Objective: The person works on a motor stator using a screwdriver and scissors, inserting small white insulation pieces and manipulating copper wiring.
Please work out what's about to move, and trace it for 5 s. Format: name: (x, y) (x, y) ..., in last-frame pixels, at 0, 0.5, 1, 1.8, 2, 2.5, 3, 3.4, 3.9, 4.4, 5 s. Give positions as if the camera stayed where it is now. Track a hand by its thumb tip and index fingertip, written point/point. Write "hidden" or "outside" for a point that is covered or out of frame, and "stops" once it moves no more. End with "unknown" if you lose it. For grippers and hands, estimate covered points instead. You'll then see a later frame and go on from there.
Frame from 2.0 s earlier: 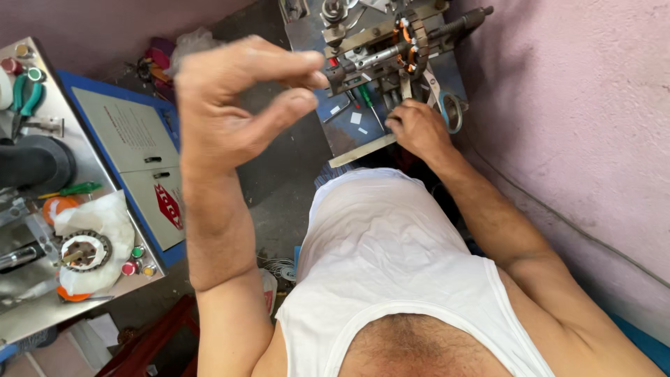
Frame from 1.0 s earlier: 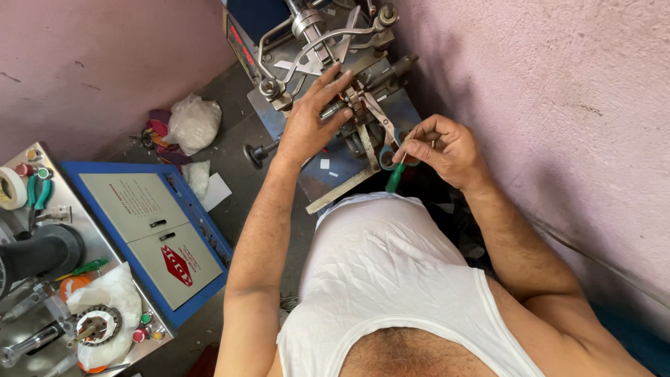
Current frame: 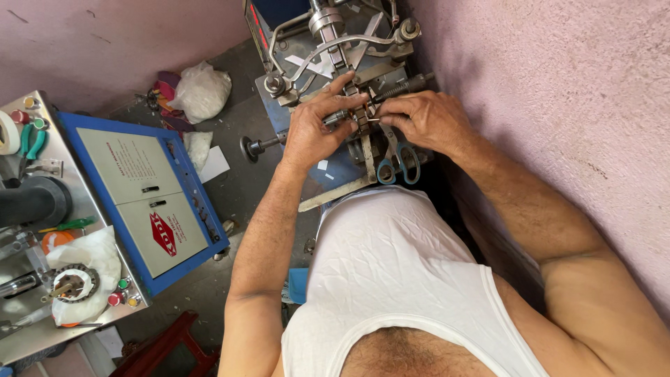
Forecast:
green-handled screwdriver: (377, 118) (375, 117) (375, 117) (376, 113) (376, 112) (376, 109) (407, 105) (420, 122) (389, 58) (362, 55) (372, 64)
left hand: (357, 130)/(367, 97) (354, 130)/(367, 97) (352, 130)/(366, 95) (357, 127)/(369, 89) (358, 126)/(370, 91) (359, 124)/(364, 79) (365, 141)/(344, 102) (368, 139)/(349, 120) stops
right hand: (382, 124)/(384, 116) (388, 120)/(387, 112) (383, 119)/(386, 110) (380, 116)/(388, 105) (380, 119)/(386, 110) (385, 108)/(396, 101) (411, 116)/(408, 91) (416, 129)/(409, 100) (376, 77)/(379, 51) (358, 77)/(344, 46) (365, 88)/(361, 70)

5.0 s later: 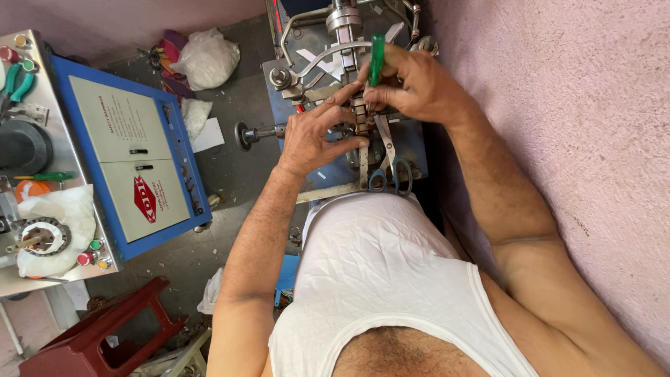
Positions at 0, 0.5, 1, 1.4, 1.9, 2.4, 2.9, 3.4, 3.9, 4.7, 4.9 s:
green-handled screwdriver: (375, 73) (398, 109) (406, 125) (371, 166) (305, 157) (314, 161) stops
blue-handled scissors: (389, 153) (389, 153) (389, 153) (389, 153) (389, 153) (392, 148) (399, 158) (343, 203) (295, 200) (389, 204) (412, 171)
copper-wound stator: (360, 113) (362, 112) (363, 112) (347, 118) stops
small white insulation piece: hidden hidden hidden hidden (315, 164) (286, 176) (276, 173) (279, 158) (259, 157) (266, 162) (291, 159)
left hand: (367, 146)/(348, 125) (367, 145)/(343, 128) (369, 142)/(344, 126) (326, 159)/(313, 151) (316, 171)/(294, 179) (284, 176)/(275, 174) (274, 174)/(272, 165) (268, 164)/(269, 150) (249, 164)/(249, 150) (259, 166)/(257, 147) (282, 162)/(283, 149)
right hand: (366, 94)/(364, 75) (375, 118)/(387, 105) (379, 118)/(392, 110) (367, 157)/(374, 143) (326, 164)/(331, 147) (377, 175)/(386, 160) (393, 181)/(407, 155) (337, 244)/(346, 180) (293, 241)/(289, 175) (380, 237)/(391, 180) (389, 206)/(421, 163)

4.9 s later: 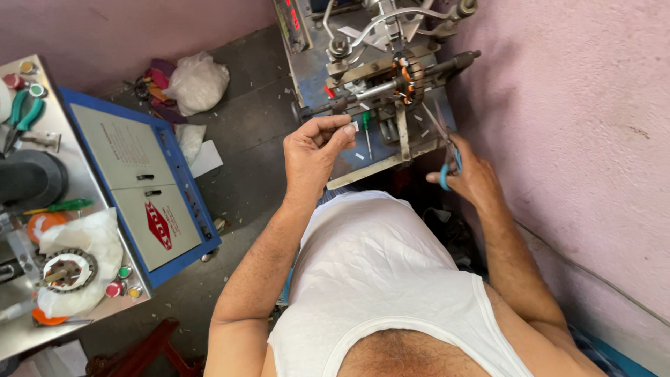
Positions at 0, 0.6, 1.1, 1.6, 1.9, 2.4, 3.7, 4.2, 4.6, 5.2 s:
copper-wound stator: (408, 79) (408, 79) (408, 79) (408, 79) (408, 79) (411, 87) (408, 88) stops
small white insulation piece: (354, 127) (405, 123) (430, 116) (434, 114) (436, 110) (418, 89) (414, 94) hidden hidden hidden
left hand: (349, 128)/(348, 116) (400, 122)/(399, 113) (421, 116)/(420, 106) (429, 121)/(428, 109) (430, 119)/(430, 108) (402, 92)/(407, 59) (403, 99)/(406, 65) (401, 103)/(408, 68) (403, 108)/(409, 72) (402, 109)/(410, 74)
right hand: (429, 179)/(454, 137) (413, 142)/(415, 119) (436, 124)/(435, 104) (438, 116)/(440, 104) (440, 114)/(440, 100) (422, 91)/(420, 82) (416, 100)/(418, 93) stops

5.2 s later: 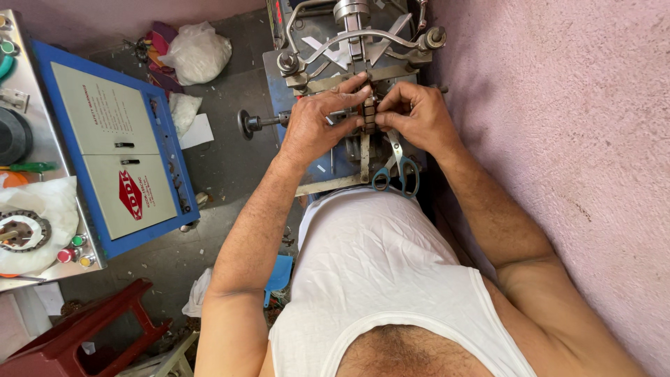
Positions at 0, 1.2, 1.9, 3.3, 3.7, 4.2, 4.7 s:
green-handled screwdriver: (333, 162) (338, 153) (388, 192) (390, 122) (391, 116) stops
left hand: (361, 124)/(369, 90) (361, 132)/(377, 78) (369, 126)/(374, 83) (366, 122)/(375, 81) (372, 120)/(377, 82) (371, 119)/(379, 83) (370, 119)/(376, 89)
right hand: (378, 116)/(383, 110) (335, 162)/(347, 146) (389, 166)/(382, 158) (391, 129)/(387, 116) (394, 122)/(393, 113) stops

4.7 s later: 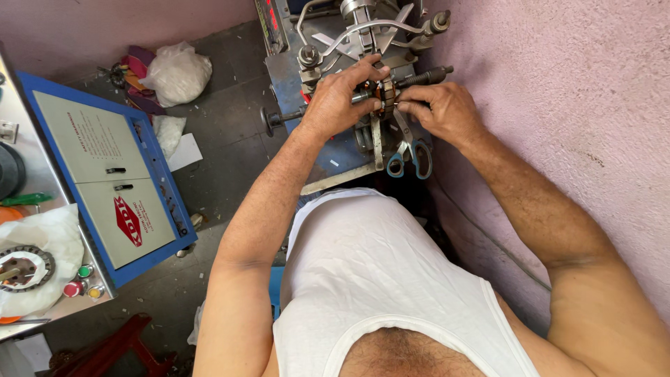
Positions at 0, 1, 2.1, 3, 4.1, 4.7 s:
green-handled screwdriver: (400, 97) (407, 91) (422, 154) (404, 134) (392, 141) (430, 132)
copper-wound stator: (385, 94) (378, 95) (366, 106) (361, 111) (372, 102) (373, 105)
left hand: (378, 106)/(383, 75) (375, 105)/(382, 65) (358, 113)/(388, 93) (358, 114)/(383, 97) (362, 112)/(388, 97) (367, 133)/(380, 68)
right hand: (399, 107)/(401, 101) (390, 96)/(390, 87) (422, 142)/(411, 129) (387, 123)/(399, 116) (376, 125)/(381, 121) (414, 125)/(430, 119)

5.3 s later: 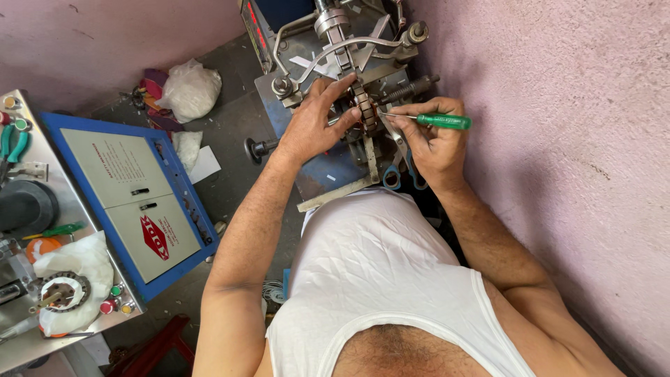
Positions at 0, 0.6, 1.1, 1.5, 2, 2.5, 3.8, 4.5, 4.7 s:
green-handled screwdriver: (426, 119) (410, 102) (434, 97) (428, 108) (432, 126) (326, 149) (365, 124) stops
copper-wound stator: (364, 108) (370, 108) (376, 105) (377, 104) (371, 107) (321, 149) (321, 149) hidden hidden
stator with white ring and shaft: (64, 292) (64, 292) (64, 292) (64, 292) (64, 292) (64, 292) outside outside outside
left hand: (361, 113)/(351, 71) (365, 119)/(359, 78) (365, 118)/(364, 79) (369, 115)/(366, 81) (360, 114)/(356, 74) (236, 219)/(228, 210) outside outside outside
right hand: (400, 117)/(419, 106) (383, 109)/(399, 95) (399, 104)/(421, 89) (391, 107)/(409, 99) (394, 128)/(406, 115) (339, 168)/(338, 156) (364, 157)/(370, 152) (359, 153)/(362, 147) (360, 152)/(365, 146)

